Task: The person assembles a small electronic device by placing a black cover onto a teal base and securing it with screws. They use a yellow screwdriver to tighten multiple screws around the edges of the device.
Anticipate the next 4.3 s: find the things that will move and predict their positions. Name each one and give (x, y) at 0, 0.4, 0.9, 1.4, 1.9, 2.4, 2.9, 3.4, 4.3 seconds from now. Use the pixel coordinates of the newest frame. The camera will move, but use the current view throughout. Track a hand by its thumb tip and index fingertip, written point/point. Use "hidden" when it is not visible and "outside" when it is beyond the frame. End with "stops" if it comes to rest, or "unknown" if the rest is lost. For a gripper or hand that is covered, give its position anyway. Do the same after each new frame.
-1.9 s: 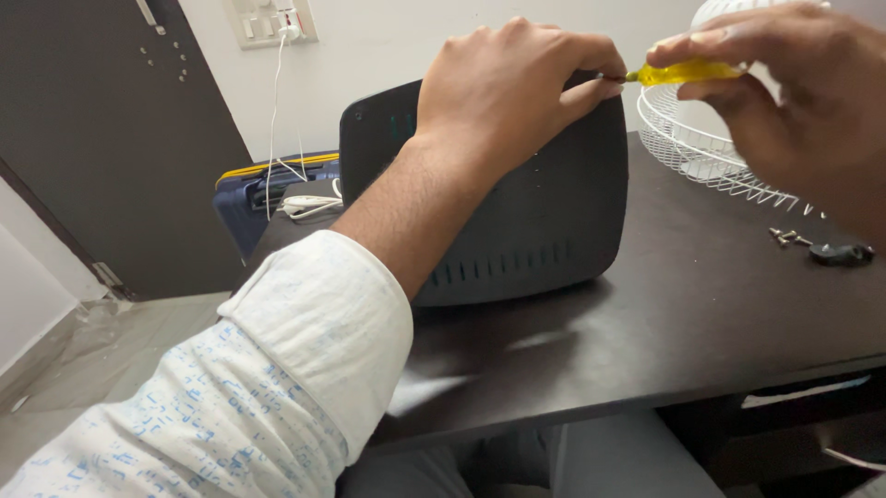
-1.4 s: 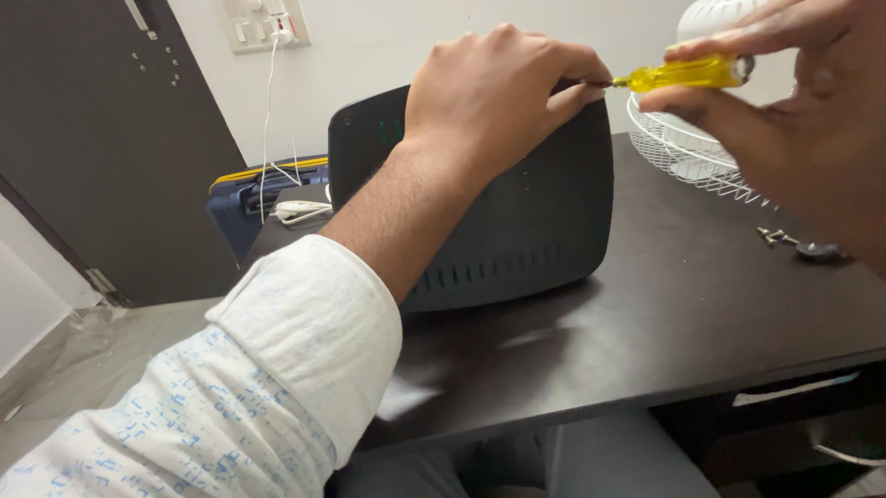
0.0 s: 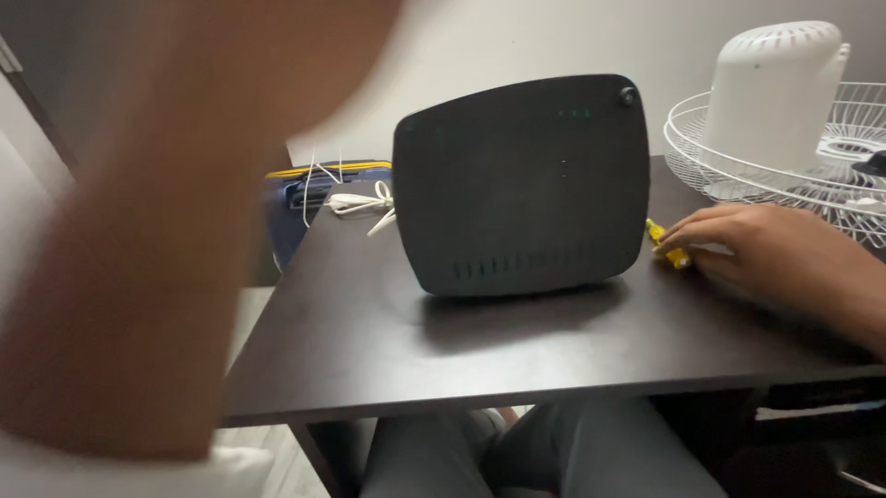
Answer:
black and teal fan base: (523, 188) (523, 188) (523, 188) (523, 188) (508, 188) (503, 189) (509, 184) stops
black rubber foot with screw: hidden hidden hidden (807, 275) (807, 275) (803, 274) (674, 220) (559, 248) (586, 249)
right hand: (689, 262)/(666, 250) (705, 238)/(698, 222) (855, 241)/(850, 230) (877, 300)/(873, 272) (812, 295)/(821, 274) (803, 292)/(814, 275) (690, 227)/(679, 224) (568, 249)/(554, 260) (597, 244)/(590, 250)

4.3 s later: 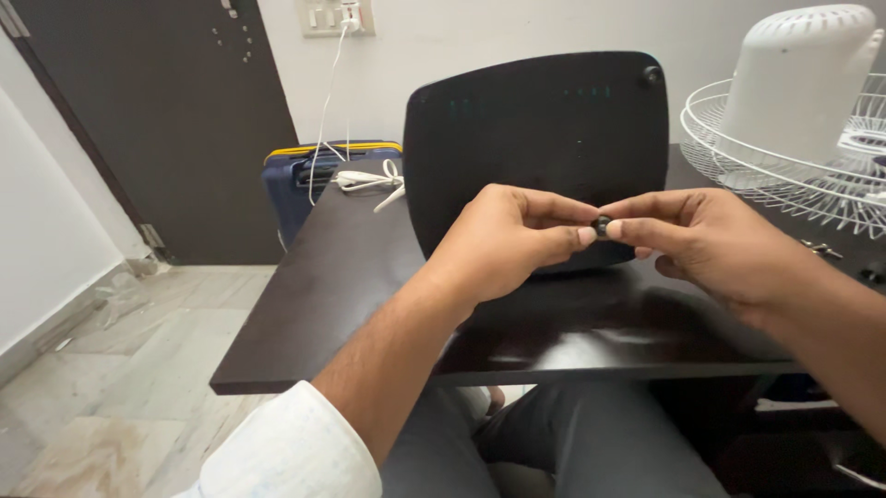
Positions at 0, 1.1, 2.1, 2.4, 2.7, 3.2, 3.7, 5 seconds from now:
black and teal fan base: (537, 158) (550, 174) (553, 178) (553, 179) (555, 181) (548, 180) (549, 178) (527, 153)
black rubber foot with screw: (602, 227) (643, 246) (653, 240) (649, 248) (647, 244) (643, 240) (643, 237) (643, 229)
left hand: (591, 231)/(598, 217) (596, 115)/(576, 46) (598, 126)/(578, 45) (600, 127)/(581, 44) (607, 128)/(583, 45) (598, 132)/(576, 47) (586, 136)/(572, 43) (637, 240)/(636, 222)
right hand: (614, 223)/(605, 230) (654, 251)/(651, 243) (661, 244)/(660, 239) (659, 253)/(659, 244) (654, 251)/(667, 225) (649, 243)/(675, 188) (644, 234)/(649, 189) (656, 241)/(673, 212)

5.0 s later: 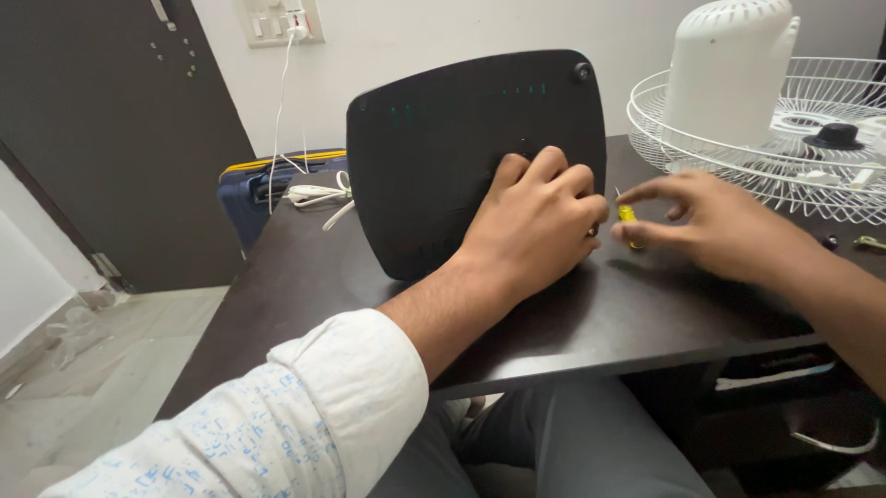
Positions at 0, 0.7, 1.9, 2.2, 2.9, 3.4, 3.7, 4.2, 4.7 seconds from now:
black and teal fan base: (475, 160) (483, 160) (482, 162) (483, 159) (497, 175) (507, 176) stops
yellow screwdriver: (627, 220) (659, 228) (680, 252) (674, 247) (679, 257) (683, 251) (678, 249) (691, 244) (693, 241)
left hand: (591, 240)/(588, 222) (591, 246)/(585, 227) (596, 248)/(587, 229) (596, 246)/(585, 227) (557, 123)/(512, 40) (534, 95)/(467, 79) (534, 97)/(467, 85) stops
right hand: (613, 238)/(628, 208) (671, 241)/(665, 231) (667, 267)/(660, 245) (675, 268)/(670, 241) (674, 269)/(672, 239) (677, 264)/(681, 230) (690, 266)/(704, 259) (684, 260)/(706, 236) (687, 255)/(702, 230)

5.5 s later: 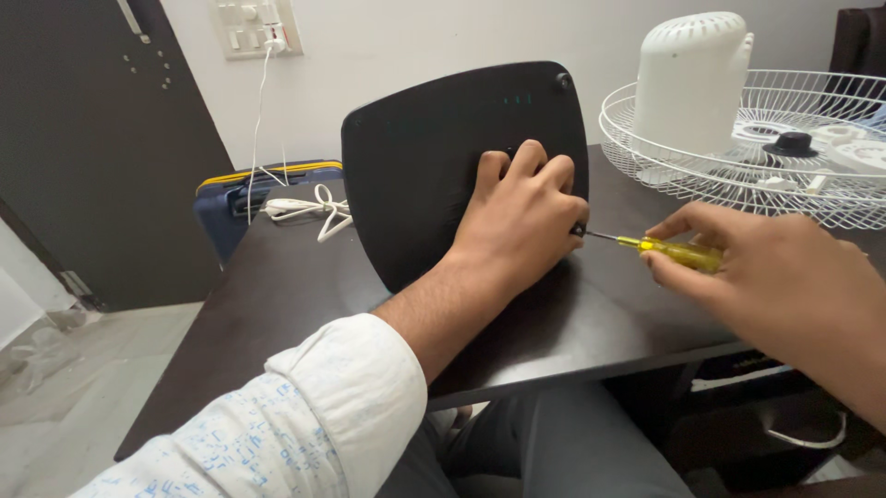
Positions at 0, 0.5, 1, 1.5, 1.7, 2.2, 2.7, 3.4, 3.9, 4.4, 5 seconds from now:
black and teal fan base: (461, 173) (468, 169) (467, 170) (469, 170) (468, 169) (469, 168) (467, 168) (477, 176) stops
yellow screwdriver: (662, 249) (660, 248) (655, 248) (656, 243) (655, 243) (656, 242) (660, 244) (651, 238) (647, 238) (645, 232) (651, 231)
left hand: (575, 247)/(569, 229) (576, 237)/(577, 229) (575, 234)/(574, 233) (574, 234)/(573, 234) (574, 232)/(573, 231) (576, 232)/(573, 233) (596, 259)/(606, 219) (490, 88)/(431, 83) (494, 92)/(436, 87) stops
right hand: (651, 262)/(663, 238) (657, 270)/(671, 245) (650, 270)/(646, 249) (647, 259)/(646, 238) (646, 257)/(645, 236) (647, 255)/(642, 233) (647, 252)/(666, 235) (658, 249)/(672, 240) (662, 249)/(688, 256) (657, 230)/(686, 241) (652, 244)/(681, 235)

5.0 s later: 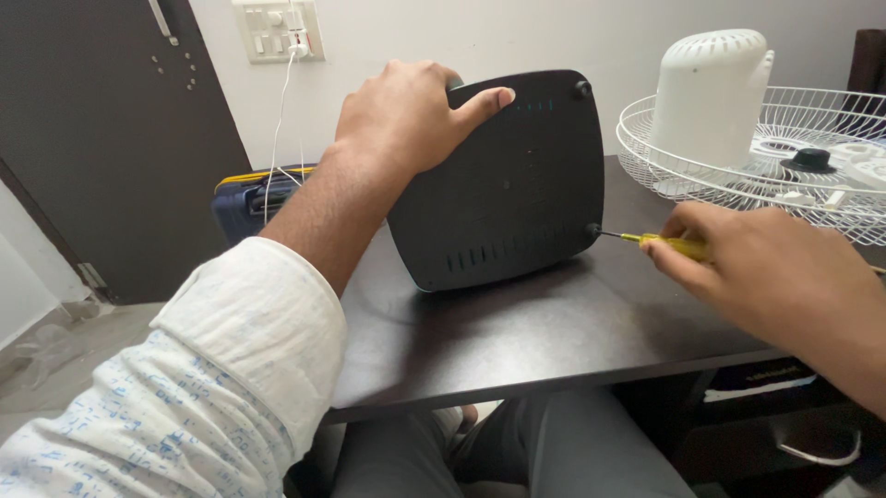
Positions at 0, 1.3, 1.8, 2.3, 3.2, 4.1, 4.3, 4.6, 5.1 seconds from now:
black and teal fan base: (491, 183) (492, 185) (490, 185) (487, 194) (461, 169) (463, 167) (465, 169) (477, 176) (474, 178)
yellow screwdriver: (658, 242) (637, 252) (648, 250) (658, 245) (653, 269) (642, 266) (637, 267) (635, 264) (631, 243)
black rubber foot with screw: (594, 228) (594, 228) (594, 228) (594, 228) (574, 234) (575, 237) (575, 236) (579, 224) (579, 224)
left hand: (510, 101)/(448, 94) (510, 105)/(452, 93) (501, 109)/(445, 87) (528, 136)/(513, 90) (572, 258)/(572, 238) (584, 263)/(582, 239) (585, 262)/(594, 219) (558, 169)/(539, 86) (478, 84)/(450, 76)
right hand: (659, 255)/(687, 247) (644, 261)/(664, 268) (662, 256)/(673, 261) (654, 259)/(659, 241) (641, 281)/(654, 265) (636, 278)/(661, 265) (629, 273)/(643, 249) (630, 273)/(652, 252) (634, 260)/(634, 232)

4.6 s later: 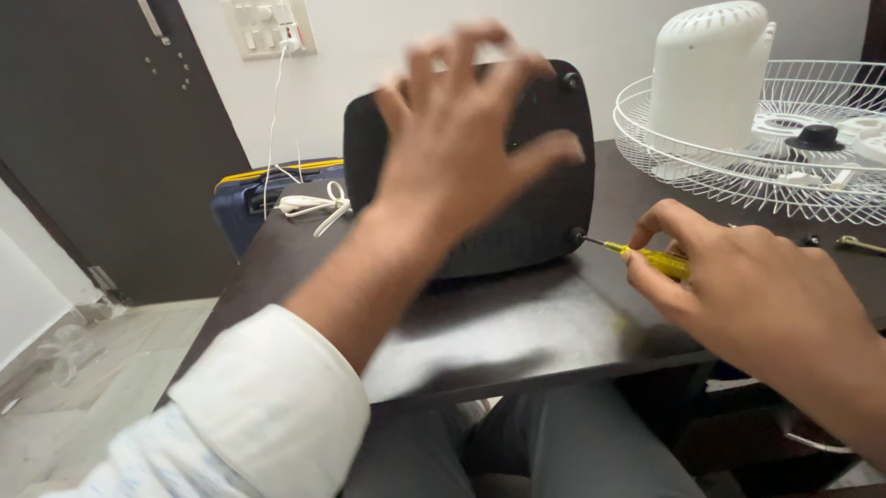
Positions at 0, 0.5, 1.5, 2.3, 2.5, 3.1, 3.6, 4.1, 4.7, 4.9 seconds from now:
yellow screwdriver: (642, 256) (638, 234) (621, 227) (603, 220) (631, 227) (674, 226) (659, 233) (655, 229) (640, 228) (615, 222)
left hand: (558, 162)/(533, 75) (470, 77)/(441, 70) (473, 85)/(449, 76) (465, 86)/(440, 80) (466, 86)/(439, 78) (465, 93)/(436, 80) (485, 108)/(434, 70) (488, 106)/(435, 72) (492, 105)/(443, 82) (493, 112)/(446, 79)
right hand: (638, 266)/(660, 243) (641, 252)/(640, 222) (621, 239)/(623, 227) (612, 227)/(629, 227) (627, 236)/(636, 213) (662, 237)/(662, 232) (651, 253)/(647, 235) (642, 248)/(638, 232) (639, 247)/(634, 219) (617, 228)/(617, 227)

